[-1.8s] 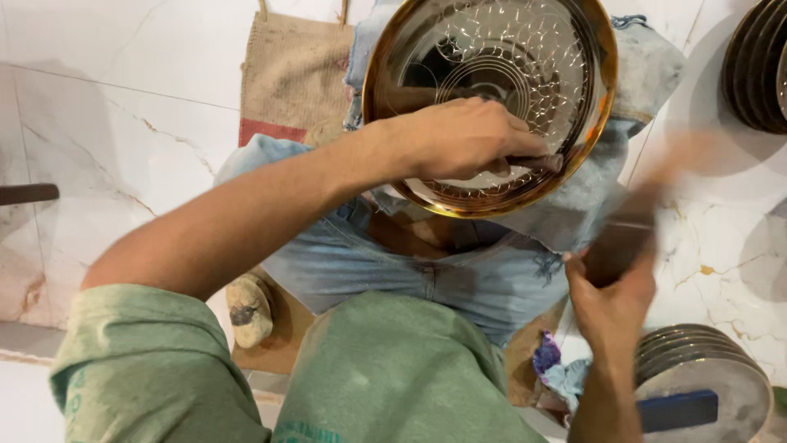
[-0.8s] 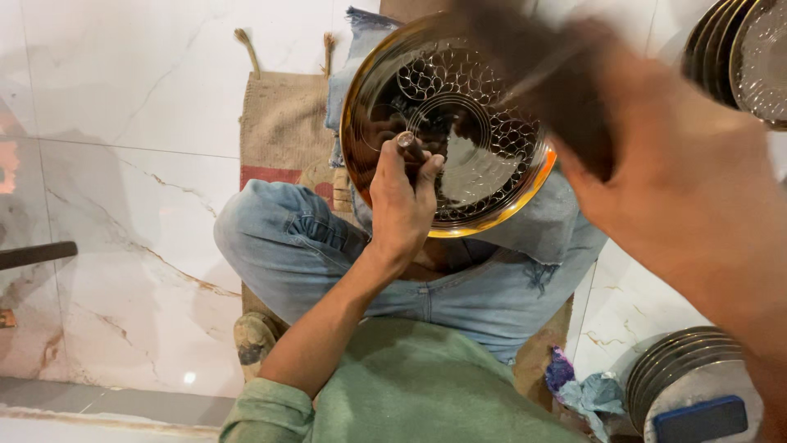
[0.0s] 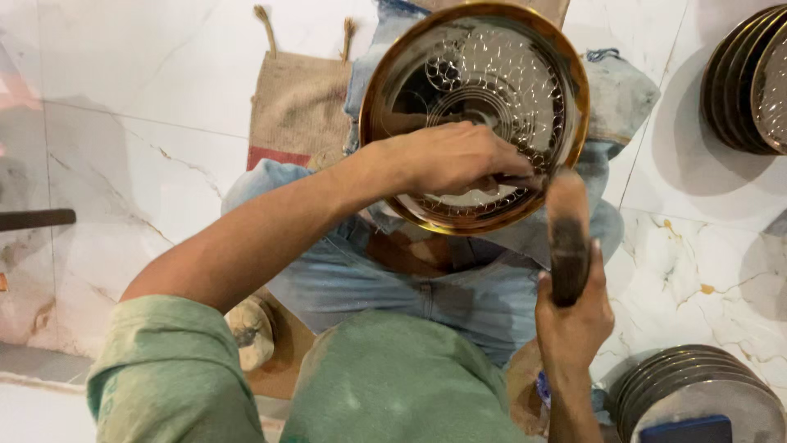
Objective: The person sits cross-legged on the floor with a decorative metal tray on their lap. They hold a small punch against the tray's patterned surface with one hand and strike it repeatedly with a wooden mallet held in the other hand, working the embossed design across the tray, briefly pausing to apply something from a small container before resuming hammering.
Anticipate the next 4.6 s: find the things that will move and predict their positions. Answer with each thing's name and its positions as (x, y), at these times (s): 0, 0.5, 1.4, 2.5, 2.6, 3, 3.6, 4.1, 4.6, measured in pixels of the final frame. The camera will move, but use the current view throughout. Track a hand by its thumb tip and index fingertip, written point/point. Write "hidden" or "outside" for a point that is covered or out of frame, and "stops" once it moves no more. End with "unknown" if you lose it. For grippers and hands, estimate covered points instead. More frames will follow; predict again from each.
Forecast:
small metal punch: (516, 181) (519, 176) (447, 131) (498, 140) (453, 121) (411, 155) (355, 165) (376, 168) (378, 193)
wooden mallet stick: (568, 249) (587, 227) (622, 124) (623, 198) (628, 181) (635, 138) (603, 257) (623, 254) (654, 277)
left hand: (498, 192)/(538, 176) (490, 181)/(537, 167) (464, 152)/(450, 115) (482, 162)/(506, 133) (468, 127)/(470, 101) (442, 148)/(425, 135) (376, 169)/(362, 153) (389, 178)/(372, 154) (396, 197)/(381, 169)
right hand: (545, 276)/(604, 249) (570, 255)/(657, 229) (628, 182)/(673, 96) (618, 228)/(670, 160) (601, 225)/(670, 156) (568, 187)/(664, 139) (568, 264)/(620, 237) (579, 266)/(648, 240) (594, 289)/(654, 275)

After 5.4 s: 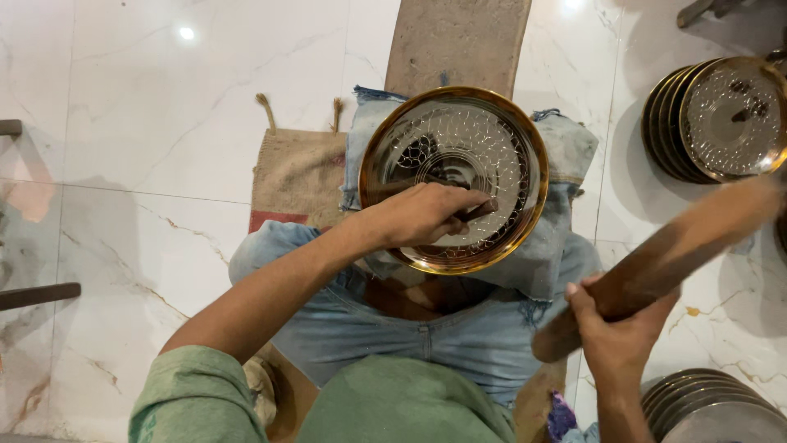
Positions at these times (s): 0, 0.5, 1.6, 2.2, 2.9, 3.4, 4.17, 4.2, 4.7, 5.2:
small metal punch: (475, 210) (408, 218) (485, 216) (491, 241) (436, 195) (411, 208) (428, 199) (430, 198) (483, 212) (493, 223)
wooden mallet stick: (652, 268) (539, 214) (603, 323) (545, 298) (534, 193) (496, 176) (497, 162) (505, 167) (627, 237) (556, 285)
left hand: (463, 231)/(488, 200) (428, 218)/(416, 209) (469, 232)/(504, 207) (471, 245)/(505, 239) (447, 212)/(443, 186) (434, 209)/(420, 203) (442, 208)/(432, 195) (442, 210)/(434, 194) (471, 226)/(493, 200) (479, 234)/(506, 214)
right hand: (575, 283)/(654, 252) (562, 236)/(485, 178) (536, 319)/(601, 305) (528, 329)/(593, 307) (605, 236)/(563, 170) (572, 222)/(505, 153) (595, 211)/(507, 158) (603, 213)/(513, 161) (584, 278)/(636, 216) (544, 327)/(601, 289)

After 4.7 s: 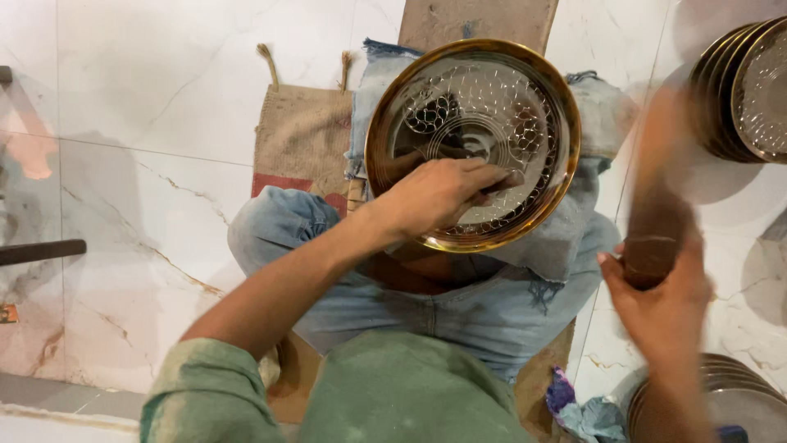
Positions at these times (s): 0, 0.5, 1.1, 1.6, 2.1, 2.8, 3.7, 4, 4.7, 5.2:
small metal punch: (497, 186) (507, 199) (503, 209) (469, 180) (430, 180) (447, 179) (498, 225) (499, 197) (476, 176) (415, 180)
wooden mallet stick: (655, 221) (568, 266) (606, 271) (610, 201) (540, 171) (547, 170) (548, 280) (570, 281) (574, 207) (493, 152)
left hand: (483, 201)/(509, 174) (490, 210)/(522, 189) (483, 226)/(518, 208) (461, 198)/(483, 172) (441, 191)/(429, 175) (461, 191)/(451, 172) (480, 232)/(525, 221) (476, 213)/(521, 195) (465, 196)/(487, 166) (430, 190)/(417, 182)
right hand: (601, 262)/(669, 199) (551, 308)/(616, 272) (547, 290)/(617, 257) (586, 250)/(630, 167) (603, 207)/(526, 133) (601, 205)/(563, 120) (535, 306)/(589, 283) (529, 309)/(597, 278) (585, 255)/(601, 184) (578, 203)/(490, 123)

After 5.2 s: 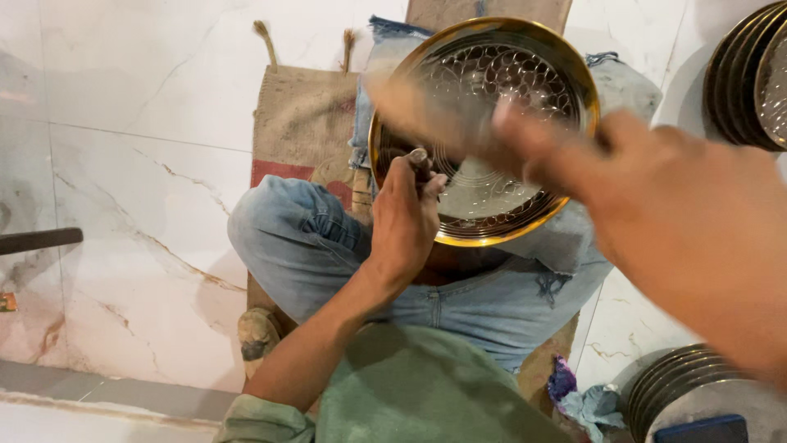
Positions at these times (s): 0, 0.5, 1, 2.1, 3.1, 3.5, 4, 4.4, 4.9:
small metal punch: (422, 169) (427, 172) (461, 160) (432, 112) (529, 159) (500, 148) (531, 197) (532, 176) (483, 148)
wooden mallet stick: (510, 141) (543, 96) (571, 128) (580, 291) (710, 267) (690, 144) (611, 261) (632, 271) (609, 155)
left hand: (438, 180)/(425, 171) (451, 177)/(434, 166) (472, 182)/(464, 160) (454, 137)/(450, 109) (510, 181)/(546, 144) (505, 173)/(517, 134) (508, 206)/(552, 194) (508, 193)/(556, 173) (486, 170)/(495, 139)
right hand: (600, 197)/(508, 109) (595, 172)/(575, 60) (636, 208)/(593, 112) (540, 303)/(601, 274) (638, 263)/(741, 247) (641, 205)/(730, 124) (572, 269)/(643, 258) (575, 280)/(661, 266) (630, 220)/(648, 141)

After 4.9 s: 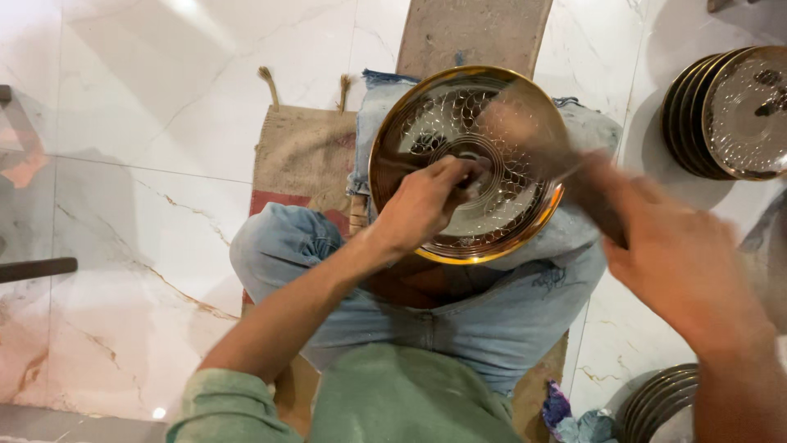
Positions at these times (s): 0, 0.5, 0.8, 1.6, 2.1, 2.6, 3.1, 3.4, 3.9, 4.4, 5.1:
small metal punch: (469, 177) (444, 187) (462, 175) (502, 219) (343, 190) (305, 177) (308, 173) (310, 169) (287, 172) (280, 178) (287, 178)
wooden mallet stick: (578, 182) (555, 184) (620, 144) (573, 281) (562, 298) (611, 336) stops
left hand: (472, 196)/(479, 169) (459, 191)/(449, 172) (469, 195)/(466, 160) (487, 229)/(526, 215) (365, 189)/(356, 175) (319, 172)/(308, 153) (321, 166)/(309, 145) (324, 165)/(315, 146) (299, 155)/(290, 140) (296, 150)/(282, 130) (305, 155)/(291, 135)
right hand: (601, 240)/(610, 170) (620, 237)/(566, 156) (630, 207)/(690, 141) (545, 304)/(605, 273) (553, 294)/(576, 278) (621, 197)/(610, 191) (645, 165)/(626, 167) (657, 111)/(632, 126) outside unknown

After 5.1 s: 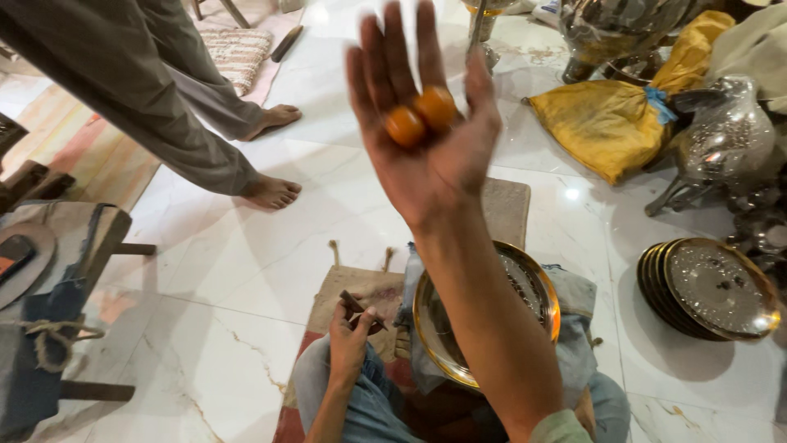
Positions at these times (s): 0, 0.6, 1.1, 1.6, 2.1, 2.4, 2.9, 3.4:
pair of small orange fruits: (421, 117) (622, 352) outside outside outside outside outside outside
left hand: (376, 294)/(367, 281) (375, 307)/(374, 293) (375, 306)/(377, 298) (384, 298)/(386, 294) (378, 294)/(384, 305) (370, 289)/(383, 297) stops
right hand: (475, 50)/(427, 6) (695, 335)/(647, 293) outside/(748, 411) outside outside/(741, 429) outside/(739, 422) outside/(740, 418) outside/(761, 416)

